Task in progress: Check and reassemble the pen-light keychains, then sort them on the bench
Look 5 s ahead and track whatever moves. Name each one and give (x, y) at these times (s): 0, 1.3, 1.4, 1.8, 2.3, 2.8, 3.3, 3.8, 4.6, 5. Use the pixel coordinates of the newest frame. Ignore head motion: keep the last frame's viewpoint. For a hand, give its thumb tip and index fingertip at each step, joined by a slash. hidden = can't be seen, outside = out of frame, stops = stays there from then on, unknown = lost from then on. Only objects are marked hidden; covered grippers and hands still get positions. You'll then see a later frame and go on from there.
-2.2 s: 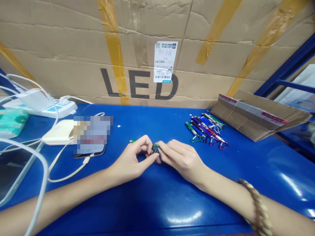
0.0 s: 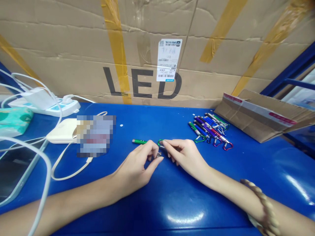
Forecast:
green pen-light body: (141, 142) (145, 143) (145, 143) (148, 148) (155, 152) (156, 157) (157, 157) (158, 158) (155, 162) (159, 162)
small silver end cap: (159, 154) (166, 150) (165, 150) (167, 149) (166, 153) (167, 157) (166, 157) (165, 157) (165, 162) (165, 162)
left hand: (159, 156)/(154, 159) (152, 149)/(152, 136) (148, 148)/(151, 137) (152, 147)/(155, 148) (156, 152)/(162, 151) (159, 159)/(169, 150) (154, 166)/(171, 167) (158, 158)/(168, 152) (160, 162)/(165, 167) (159, 163)/(163, 168)
right hand: (163, 142)/(164, 156) (169, 150)/(168, 151) (169, 149)/(168, 150) (167, 150)/(164, 149) (166, 151)/(166, 151) (170, 157)/(167, 160) (167, 170)/(174, 183) (162, 154)/(166, 174) (166, 161)/(168, 174) (163, 155)/(169, 185)

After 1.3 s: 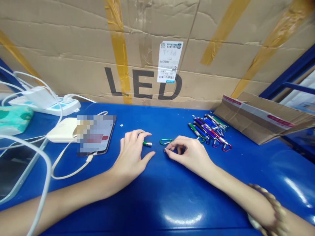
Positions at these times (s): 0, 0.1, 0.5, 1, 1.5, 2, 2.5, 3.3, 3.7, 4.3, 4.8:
green pen-light body: (145, 143) (145, 143) (148, 149) (155, 152) (155, 157) (157, 157) (157, 158) (155, 162) (159, 162) (154, 158) (155, 157)
small silver end cap: (165, 151) (165, 151) (166, 149) (166, 153) (167, 157) (166, 157) (165, 158) (165, 162) (165, 163) (164, 156) (166, 157)
left hand: (151, 149)/(152, 136) (148, 148)/(151, 137) (152, 148)/(154, 149) (155, 153)/(161, 151) (159, 160)/(169, 150) (154, 166)/(171, 168) (158, 158)/(168, 152) (160, 162)/(164, 168) (159, 163)/(163, 168) (159, 158)/(162, 159) (159, 158)/(163, 157)
right hand: (168, 151)/(167, 151) (168, 150)/(168, 150) (167, 150)/(164, 150) (166, 151)/(165, 152) (169, 157)/(167, 160) (166, 170)/(173, 183) (162, 154)/(165, 174) (166, 161)/(167, 174) (163, 155)/(169, 185) (164, 154)/(166, 161) (169, 160)/(166, 157)

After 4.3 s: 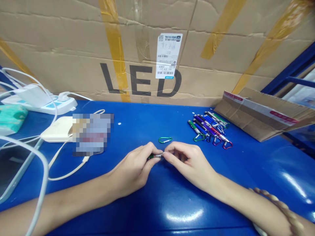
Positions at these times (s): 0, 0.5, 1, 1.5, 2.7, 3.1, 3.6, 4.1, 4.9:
green pen-light body: (153, 157) (153, 157) (153, 160) (154, 158) (158, 161) (160, 164) (154, 159) (155, 156) hidden
small silver end cap: (162, 155) (164, 156) (164, 162) (165, 159) (164, 162) (164, 162) (163, 159) (163, 157) (166, 170)
left hand: (157, 157)/(161, 158) (158, 157)/(161, 156) (157, 161)/(162, 161) (158, 159)/(166, 153) (157, 162)/(164, 164) (152, 162)/(167, 164) (157, 159)/(162, 161) (158, 158)/(165, 157) (155, 168)/(161, 175)
right hand: (163, 153)/(165, 160) (168, 159)/(164, 156) (159, 161)/(165, 165) (161, 153)/(165, 169) (164, 159)/(165, 174) (162, 159)/(167, 179) (160, 150)/(169, 174) (161, 154)/(171, 172) (164, 171)/(171, 190)

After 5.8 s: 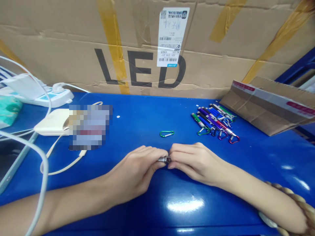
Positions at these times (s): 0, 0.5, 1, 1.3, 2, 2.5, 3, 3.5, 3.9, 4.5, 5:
green pen-light body: (161, 159) (161, 164) (160, 160) (162, 162) (159, 161) (156, 155) (155, 153) (142, 137) (123, 128) (111, 149) (111, 152)
small silver end cap: (168, 160) (167, 164) (166, 160) (168, 163) (162, 159) (157, 154) (155, 154) (141, 151) (129, 149) (110, 146) (116, 148)
left hand: (161, 160)/(167, 165) (155, 164)/(166, 167) (161, 161)/(167, 164) (162, 163)/(168, 167) (157, 160)/(164, 169) (157, 153)/(168, 158) (155, 153)/(162, 159) (143, 138)/(152, 139) (128, 126)/(135, 128) (116, 148)/(123, 150) (114, 153)/(125, 153)
right hand: (170, 163)/(170, 167) (166, 164)/(171, 182) (164, 160)/(174, 169) (169, 165)/(171, 174) (158, 168)/(165, 185) (161, 160)/(153, 148) (159, 156)/(156, 148) (141, 137)/(140, 134) (120, 122)/(122, 123) (116, 144)/(111, 144) (118, 146)/(116, 146)

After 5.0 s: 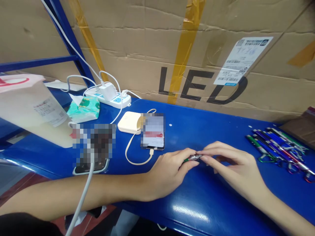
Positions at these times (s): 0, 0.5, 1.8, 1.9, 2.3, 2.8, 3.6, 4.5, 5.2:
green pen-light body: (188, 159) (187, 158) (192, 168) (191, 168) (193, 167) (193, 173) (188, 165) (193, 168) (191, 162)
small silver end cap: (198, 157) (199, 157) (205, 168) (203, 168) (203, 167) (199, 173) (200, 164) (201, 168) (203, 165)
left hand: (196, 162)/(201, 163) (196, 161)/(199, 163) (198, 172)/(201, 171) (198, 171)/(204, 167) (198, 169)/(202, 170) (193, 172)/(195, 171) (198, 165)/(197, 170) (196, 171)/(199, 176) (198, 164)/(206, 168)
right hand: (201, 156)/(196, 156) (204, 155)/(199, 155) (205, 171)/(206, 183) (202, 167)/(206, 180) (208, 170)/(205, 171) (200, 172)/(205, 188) (202, 167)/(199, 167) (200, 163)/(204, 181) (210, 165)/(205, 171)

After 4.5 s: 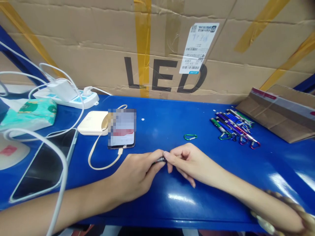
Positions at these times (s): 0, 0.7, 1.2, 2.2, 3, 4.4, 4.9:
green pen-light body: (159, 160) (156, 155) (154, 158) (156, 155) (157, 159) (158, 159) (155, 154)
left hand: (161, 163)/(165, 166) (161, 155)/(170, 157) (155, 157)/(163, 157) (158, 156)/(167, 147) (161, 158)/(165, 160) (161, 159)/(169, 156) (158, 154)/(165, 151)
right hand: (162, 154)/(170, 170) (172, 154)/(171, 160) (169, 160)/(171, 169) (167, 148)/(176, 168) (171, 158)/(171, 165) (172, 157)/(175, 165) (176, 161)/(166, 158)

